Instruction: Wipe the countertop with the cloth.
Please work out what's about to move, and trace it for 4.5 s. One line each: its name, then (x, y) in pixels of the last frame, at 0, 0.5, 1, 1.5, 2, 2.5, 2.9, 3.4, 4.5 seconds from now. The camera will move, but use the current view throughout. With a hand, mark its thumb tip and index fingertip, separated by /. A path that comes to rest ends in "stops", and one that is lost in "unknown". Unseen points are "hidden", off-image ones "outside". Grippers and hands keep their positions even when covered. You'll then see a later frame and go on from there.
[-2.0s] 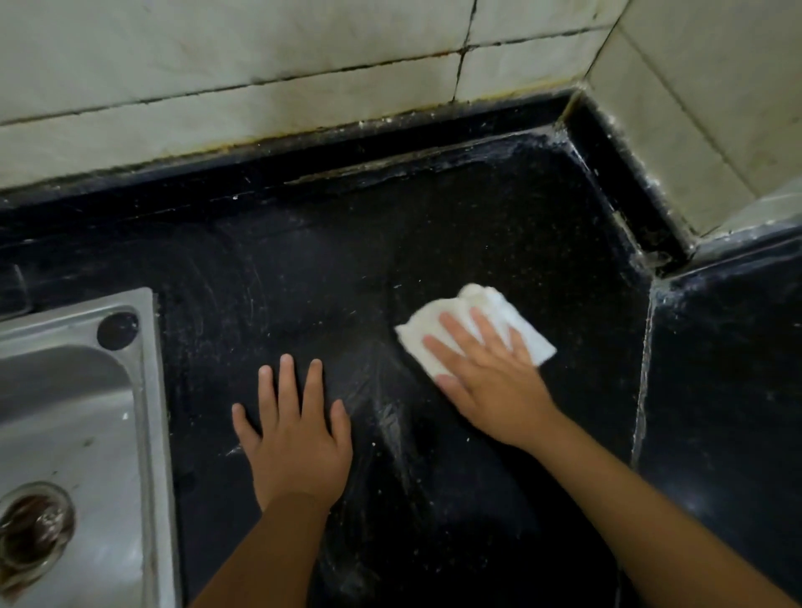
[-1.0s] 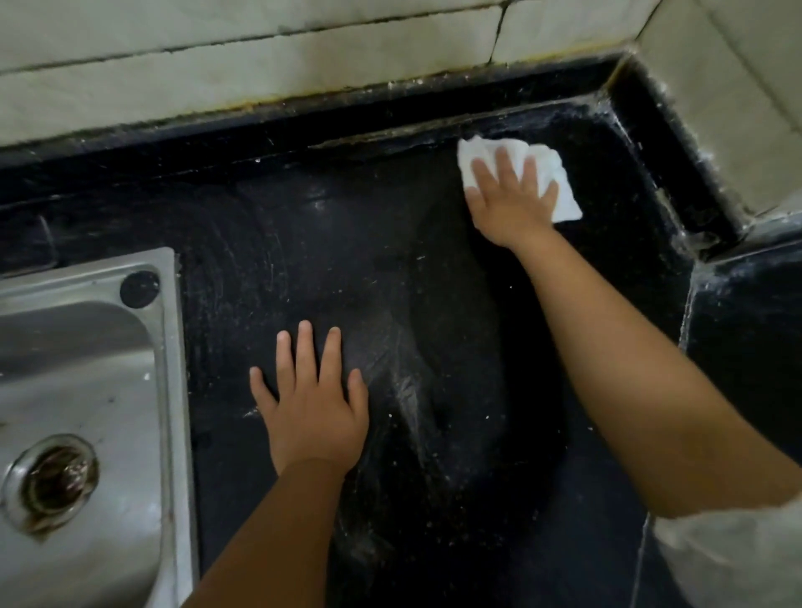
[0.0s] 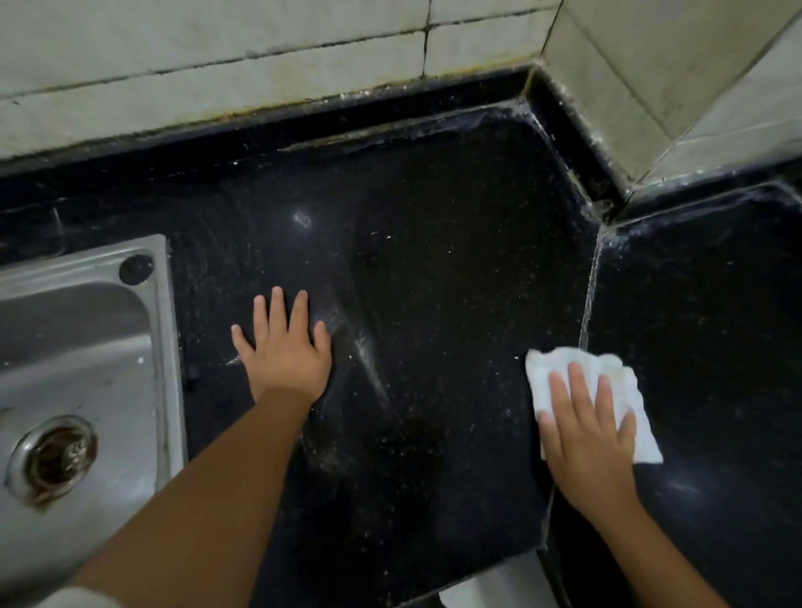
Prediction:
white cleaning cloth: (590, 406) (493, 447) (434, 300) (515, 276) (401, 308) (419, 228) (470, 321) (517, 582) (359, 567)
left hand: (314, 318)/(296, 285) (312, 323)/(294, 289) (312, 319)/(295, 288) (313, 319)/(295, 287) (314, 320)/(296, 304) (315, 320)/(298, 305) (309, 320)/(294, 292) (308, 356)/(298, 325) (145, 595)/(170, 532)
right hand: (539, 395)/(544, 374) (455, 474)/(437, 429) (394, 321)/(391, 294) (476, 281)/(478, 249) (373, 337)/(360, 326) (380, 243)/(376, 211) (444, 341)/(426, 312) outside/(462, 554) (279, 594)/(316, 487)

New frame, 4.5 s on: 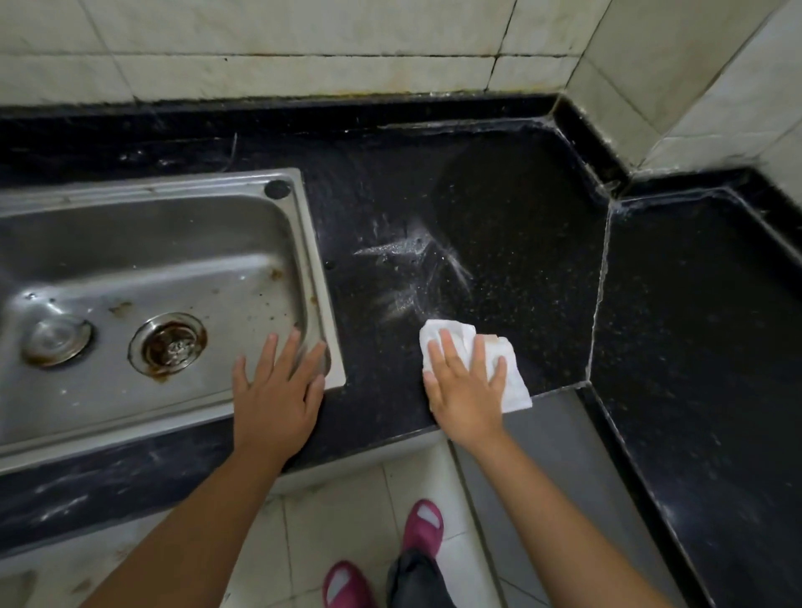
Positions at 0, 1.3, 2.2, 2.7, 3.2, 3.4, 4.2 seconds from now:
white cleaning cloth: (472, 366) (468, 264) (420, 373) (511, 432) (540, 426) (546, 350) (478, 362)
left hand: (319, 378)/(318, 359) (327, 369)/(328, 352) (325, 392)/(303, 374) (324, 385)/(307, 358) (323, 391)/(309, 360) (323, 389)/(308, 360) (329, 391)/(308, 372)
right hand: (428, 365)/(429, 331) (431, 272)/(433, 246) (399, 393)/(381, 391) (529, 458)/(465, 428) (563, 415)/(533, 380) (586, 358)/(571, 320) (476, 365)/(461, 325)

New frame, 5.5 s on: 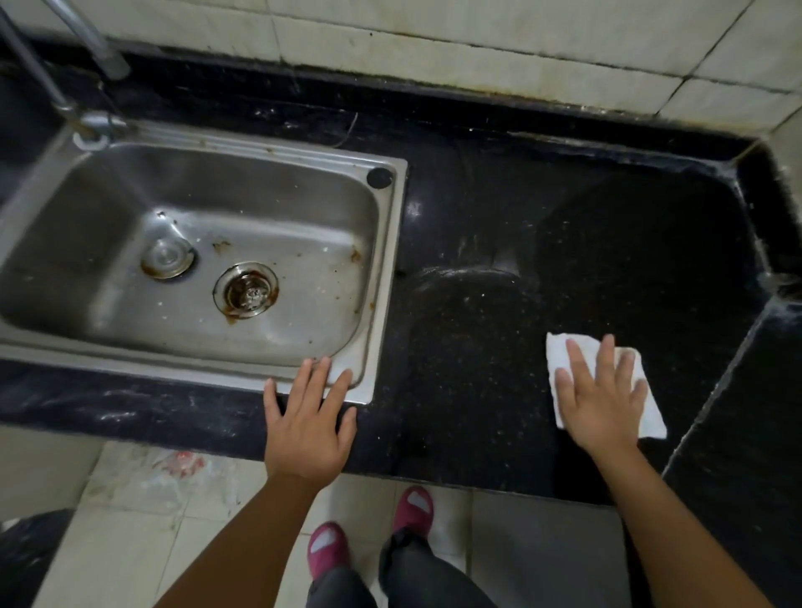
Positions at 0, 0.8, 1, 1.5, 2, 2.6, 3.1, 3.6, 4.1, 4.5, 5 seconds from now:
white cleaning cloth: (601, 385) (483, 369) (486, 370) (490, 364) (494, 360) (481, 329) (480, 404) (432, 331) (434, 249) (465, 365) (536, 220)
left hand: (347, 404)/(339, 374) (350, 390)/(340, 372) (349, 389)/(339, 374) (350, 389)/(340, 375) (347, 402)/(338, 372) (349, 392)/(338, 373) (345, 404)/(340, 372) (347, 401)/(339, 373) (346, 390)/(338, 376) (347, 389)/(340, 379) (385, 284)/(380, 253)
right hand: (559, 368)/(569, 338) (486, 357)/(496, 324) (507, 376)/(513, 367) (531, 344)/(526, 345) (489, 341)/(488, 324) (446, 340)/(453, 306) (454, 409)/(450, 388) (400, 343)/(396, 312) (404, 248)/(404, 223) (436, 364)/(431, 351) (510, 211)/(521, 191)

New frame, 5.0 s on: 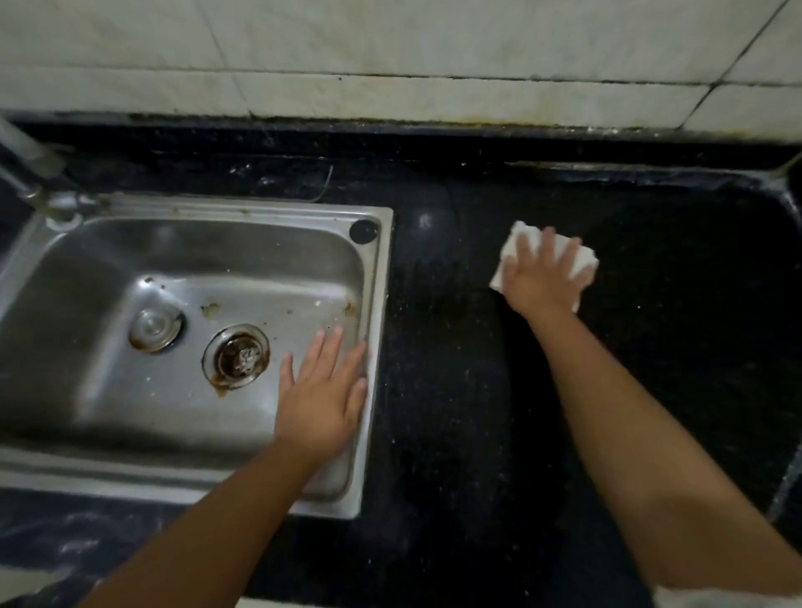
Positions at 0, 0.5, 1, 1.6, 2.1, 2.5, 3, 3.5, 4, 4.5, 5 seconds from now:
white cleaning cloth: (544, 266) (623, 273) (535, 322) (474, 297) (469, 277) (453, 201) (452, 228) (476, 235) (553, 287) (437, 256) (562, 258)
left hand: (363, 378)/(363, 327) (410, 241)/(391, 214) (403, 243)/(393, 215) (398, 242)/(390, 213) (398, 241)/(388, 207) (395, 236)/(389, 209) (393, 238)/(391, 209) (393, 238)/(391, 211) (391, 238)/(389, 212) (394, 239)/(392, 217) (399, 246)/(389, 217)
right hand: (513, 259)/(524, 232) (589, 256)/(602, 242) (511, 321)/(499, 306) (455, 296)/(444, 290) (443, 267)/(443, 259) (425, 196)/(424, 174) (425, 220)/(427, 201) (444, 227)/(453, 205) (522, 280)/(546, 253) (412, 256)/(407, 242) (531, 248)/(547, 223)

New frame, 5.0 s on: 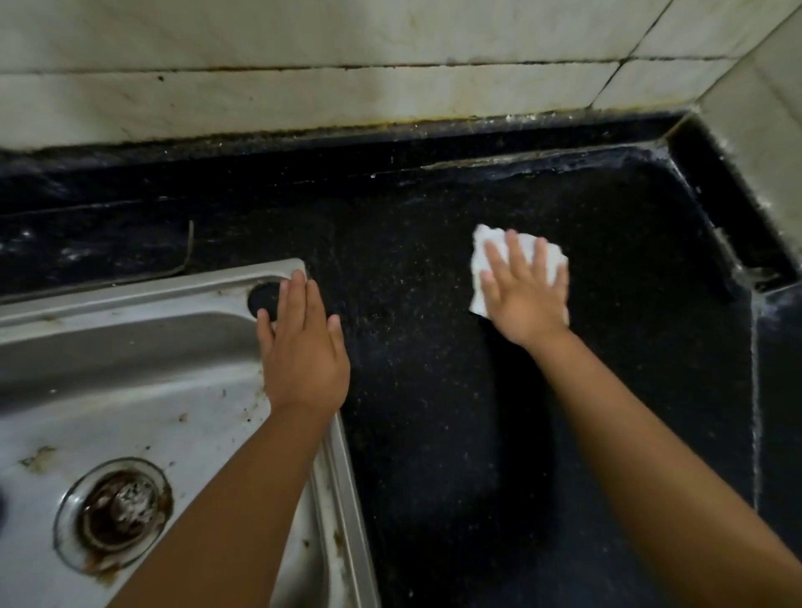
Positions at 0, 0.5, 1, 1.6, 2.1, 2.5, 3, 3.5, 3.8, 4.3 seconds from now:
white cleaning cloth: (518, 275) (555, 479) outside outside outside outside outside outside outside outside
left hand: (327, 310)/(301, 270) (327, 309)/(295, 270) outside outside outside outside outside outside outside outside
right hand: (483, 270)/(489, 234) (526, 478)/(502, 426) outside outside outside outside outside outside outside outside

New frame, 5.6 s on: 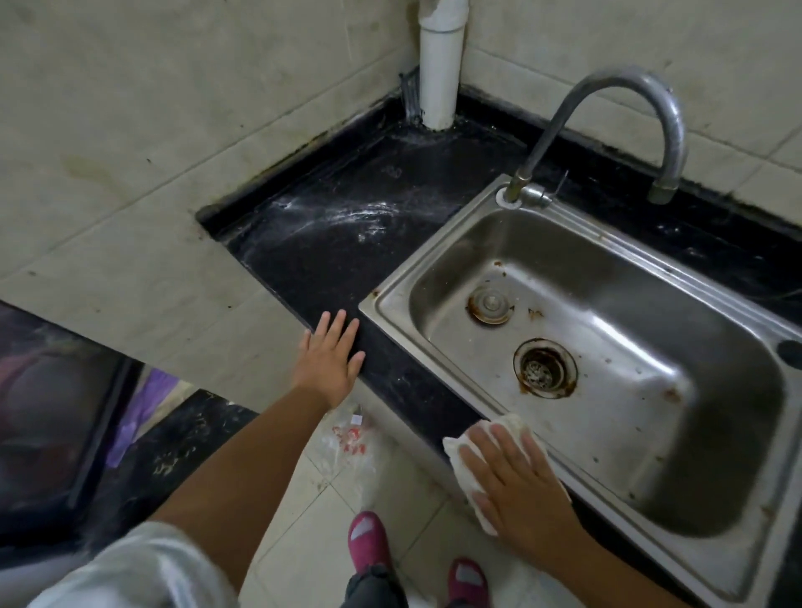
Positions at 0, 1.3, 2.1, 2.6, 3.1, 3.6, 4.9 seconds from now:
white cleaning cloth: (501, 469) (346, 326) (336, 318) (318, 253) (341, 288) (403, 211) (381, 248)
left hand: (361, 347)/(353, 313) (306, 294)/(302, 268) (276, 256)/(280, 241) (253, 248)/(251, 229) (277, 223)/(295, 214) (294, 238)/(299, 238) (290, 227)/(298, 236)
right hand: (474, 471)/(461, 424) (322, 319)/(338, 313) (309, 308)/(325, 300) (290, 250)/(303, 244) (317, 270)/(333, 279) (380, 202)/(399, 187) (358, 230)/(379, 245)

